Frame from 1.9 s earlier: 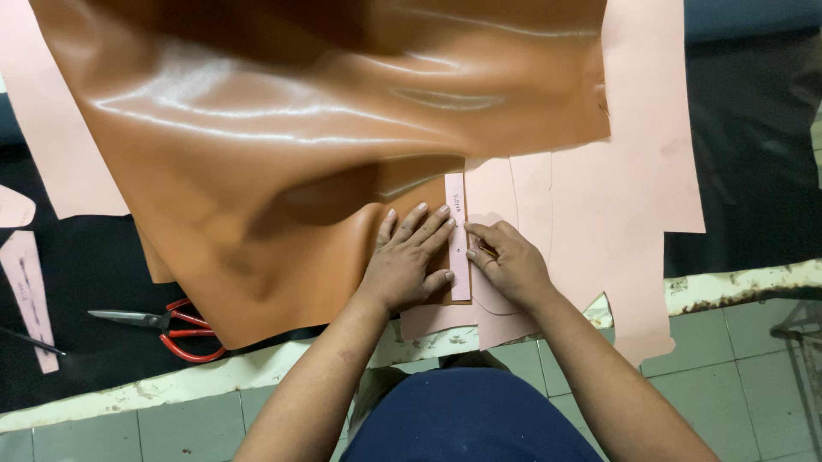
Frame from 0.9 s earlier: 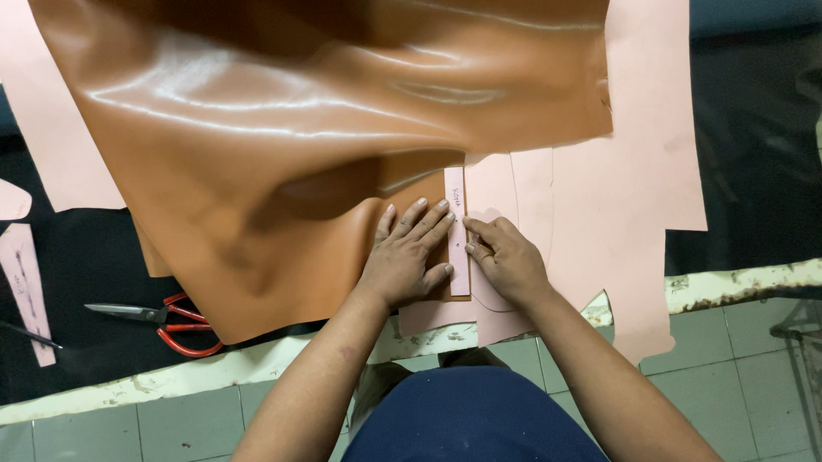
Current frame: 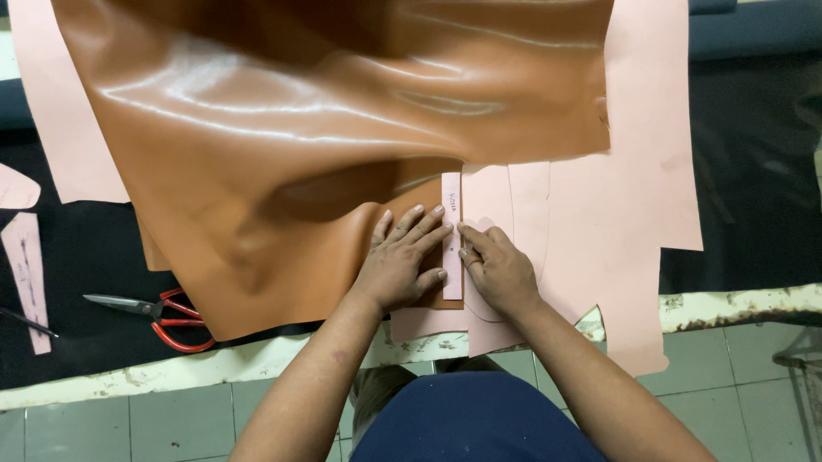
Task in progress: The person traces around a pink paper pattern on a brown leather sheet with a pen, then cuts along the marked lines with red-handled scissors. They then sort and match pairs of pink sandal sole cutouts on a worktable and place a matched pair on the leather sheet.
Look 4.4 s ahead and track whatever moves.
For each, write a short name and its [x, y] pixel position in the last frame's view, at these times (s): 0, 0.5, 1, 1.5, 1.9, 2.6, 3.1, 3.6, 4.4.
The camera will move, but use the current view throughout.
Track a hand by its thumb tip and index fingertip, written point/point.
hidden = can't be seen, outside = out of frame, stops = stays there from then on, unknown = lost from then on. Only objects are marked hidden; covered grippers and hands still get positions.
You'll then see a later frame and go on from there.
thin gold marking pen: [473, 252] [498, 223] [488, 214] [479, 207] [451, 218] [452, 175] [455, 180] [459, 175] [493, 180]
left hand: [442, 276]/[448, 226] [466, 265]/[449, 238] [482, 285]/[480, 266] [474, 264]/[462, 228] [479, 282]/[475, 262] [482, 242]/[456, 212] [482, 246]/[472, 207] [487, 244]/[460, 206] [468, 263]/[470, 246]
right hand: [462, 253]/[462, 229] [495, 200]/[487, 198] [440, 231]/[445, 228] [493, 214]/[488, 204] [451, 227]/[453, 225] [447, 182]/[449, 179] [452, 185]/[452, 185] [455, 177]/[459, 175] [497, 170]/[491, 184]

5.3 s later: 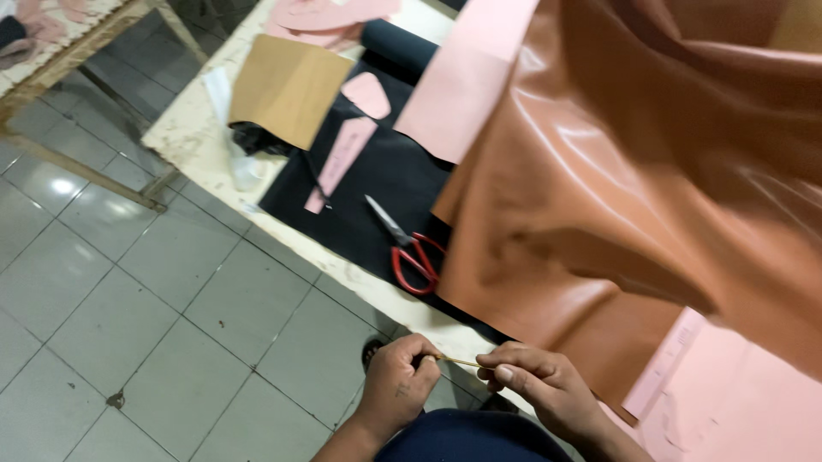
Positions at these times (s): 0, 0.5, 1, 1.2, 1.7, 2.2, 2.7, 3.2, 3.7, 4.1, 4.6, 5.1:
thin gold marking pen: [464, 363] [336, 309] [252, 293] [227, 249] [164, 198] [117, 160] [80, 130] [82, 158] [83, 165] [164, 157] [297, 331] [473, 460]
left hand: [432, 361]/[438, 361] [292, 319]/[307, 318] [208, 301]/[223, 301] [186, 260]/[195, 267] [110, 154]/[122, 161] [62, 112]/[57, 116] [81, 145]/[77, 144] [87, 170]/[85, 164] [87, 179]/[87, 178] [134, 168]/[148, 159] [228, 267]/[248, 276] [399, 327]/[414, 327]
right hand: [504, 374]/[483, 366] [372, 306]/[373, 300] [276, 294]/[290, 289] [251, 246]/[258, 244] [176, 116]/[177, 121] [97, 78]/[107, 79] [87, 111]/[108, 115] [78, 161]/[68, 152] [80, 155]/[77, 154] [159, 155]/[166, 158] [289, 330]/[307, 321] outside/[479, 452]

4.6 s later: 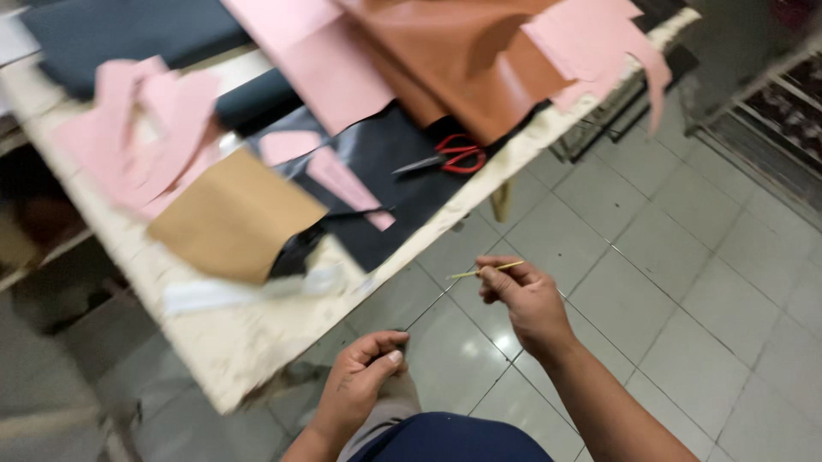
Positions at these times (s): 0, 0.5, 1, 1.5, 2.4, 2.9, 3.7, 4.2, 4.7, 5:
thin gold marking pen: [488, 269] [582, 184] [588, 107] [559, 73] [508, 95] [497, 70] [499, 62] [506, 59] [516, 71] [544, 102]
left hand: [394, 355]/[406, 341] [487, 208]/[488, 200] [537, 140]/[541, 127] [532, 133]/[520, 116] [533, 129]/[524, 111] [542, 136]/[514, 98] [515, 118]/[502, 96] [526, 129]/[502, 92] stops
right hand: [488, 273]/[478, 265] [589, 183]/[576, 183] [590, 107]/[579, 107] [564, 73]/[554, 76] [512, 95]/[509, 99] [498, 70]/[496, 71] [499, 63]/[496, 65] [507, 60]/[504, 61] [517, 72]/[514, 73] [550, 104]/[545, 104]

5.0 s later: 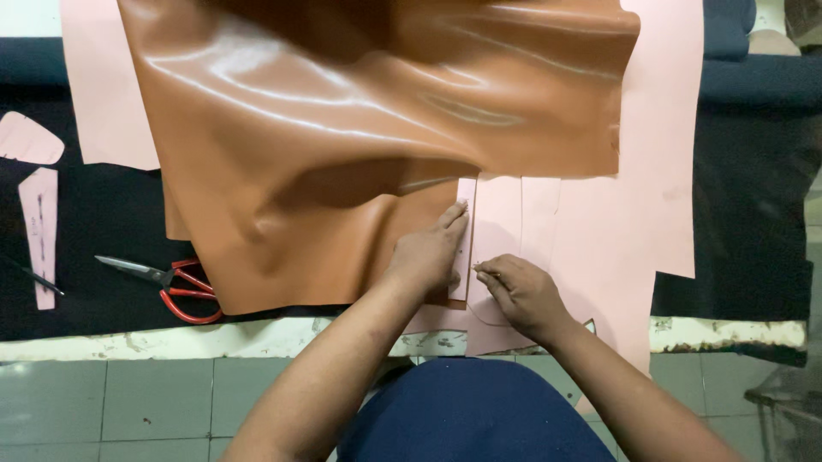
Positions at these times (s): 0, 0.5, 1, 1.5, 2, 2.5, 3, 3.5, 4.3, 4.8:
narrow pink paper strip pattern: [464, 240] [464, 240] [464, 240] [464, 240] [464, 240] [464, 240] [464, 240] [464, 240] [437, 244] [443, 240]
thin gold marking pen: [482, 268] [478, 304] [477, 304] [461, 304] [472, 233] [478, 230] [476, 231] [473, 254] hidden hidden
left hand: [448, 278]/[460, 215] [447, 290]/[463, 215] [449, 289]/[464, 218] [453, 261]/[467, 219] [448, 237]/[466, 222] [456, 259]/[462, 204] [455, 257]/[462, 203] [455, 267]/[459, 205] [432, 276]/[439, 222] [437, 277]/[442, 225]
right hand: [482, 278]/[482, 272] [485, 308]/[481, 303] [482, 309]/[479, 303] [461, 307]/[459, 302] [468, 238]/[469, 232] [482, 231]/[482, 226] [475, 233]/[477, 229] [474, 260]/[474, 254] [472, 269]/[473, 231] [471, 271]/[471, 232]

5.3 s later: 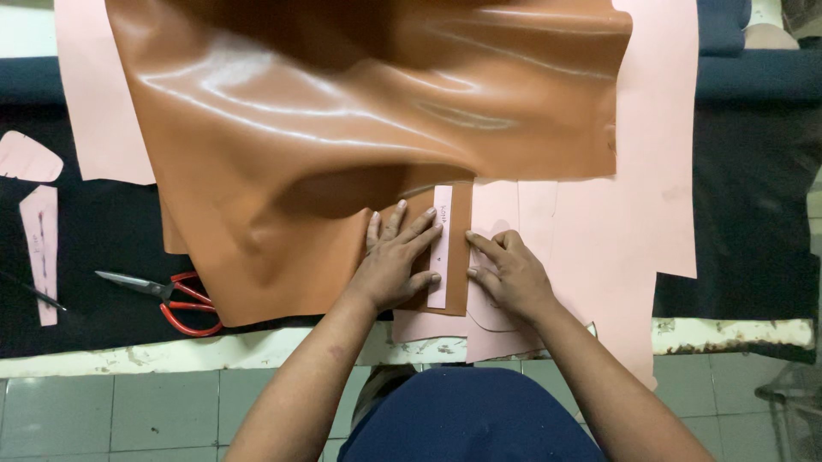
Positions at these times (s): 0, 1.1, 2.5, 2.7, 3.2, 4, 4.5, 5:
narrow pink paper strip pattern: [439, 246] [440, 246] [417, 251] stops
thin gold marking pen: hidden hidden hidden [450, 234] [432, 275] [448, 180] [458, 172] [475, 178]
left hand: [438, 280]/[439, 226] [437, 279]/[441, 226] [451, 281]/[446, 274] [476, 282]/[462, 253] [489, 311]/[494, 285] [470, 262]/[459, 230] [456, 254]/[455, 241] [438, 270]/[446, 221]
right hand: [472, 273]/[470, 235] [472, 273]/[471, 235] [483, 228]/[477, 214] [450, 236]/[449, 231] [429, 283]/[432, 281] [445, 176]/[448, 176] [456, 173]/[460, 173] [472, 181]/[479, 182]

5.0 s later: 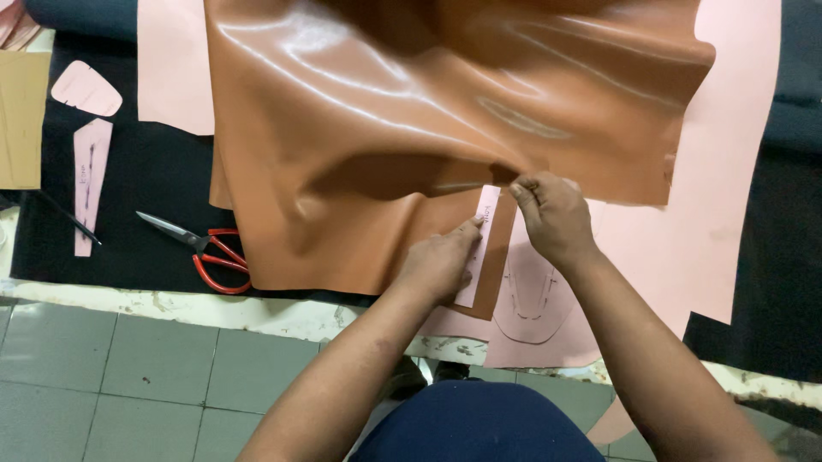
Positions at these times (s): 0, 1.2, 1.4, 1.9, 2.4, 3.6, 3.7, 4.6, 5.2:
narrow pink paper strip pattern: [478, 246] [478, 246] [478, 246] [478, 246] [478, 246] [470, 247] [470, 247] [483, 268] [474, 265]
thin gold marking pen: [516, 186] [487, 258] [487, 259] [487, 261] [473, 305] hidden hidden hidden hidden
left hand: [461, 272]/[477, 224] [461, 275]/[477, 216] [462, 276]/[476, 216] [464, 276]/[478, 214] [461, 275]/[475, 215] [451, 273]/[456, 224] [453, 275]/[458, 225] [468, 289]/[469, 245] [466, 299]/[469, 245]
right hand: [513, 188]/[518, 191] [488, 259]/[492, 256] [487, 263]/[492, 260] [483, 265]/[487, 261] [475, 308]/[476, 304] [484, 251]/[480, 253] [476, 248]/[479, 249] [595, 191]/[621, 164] [501, 268]/[505, 231]

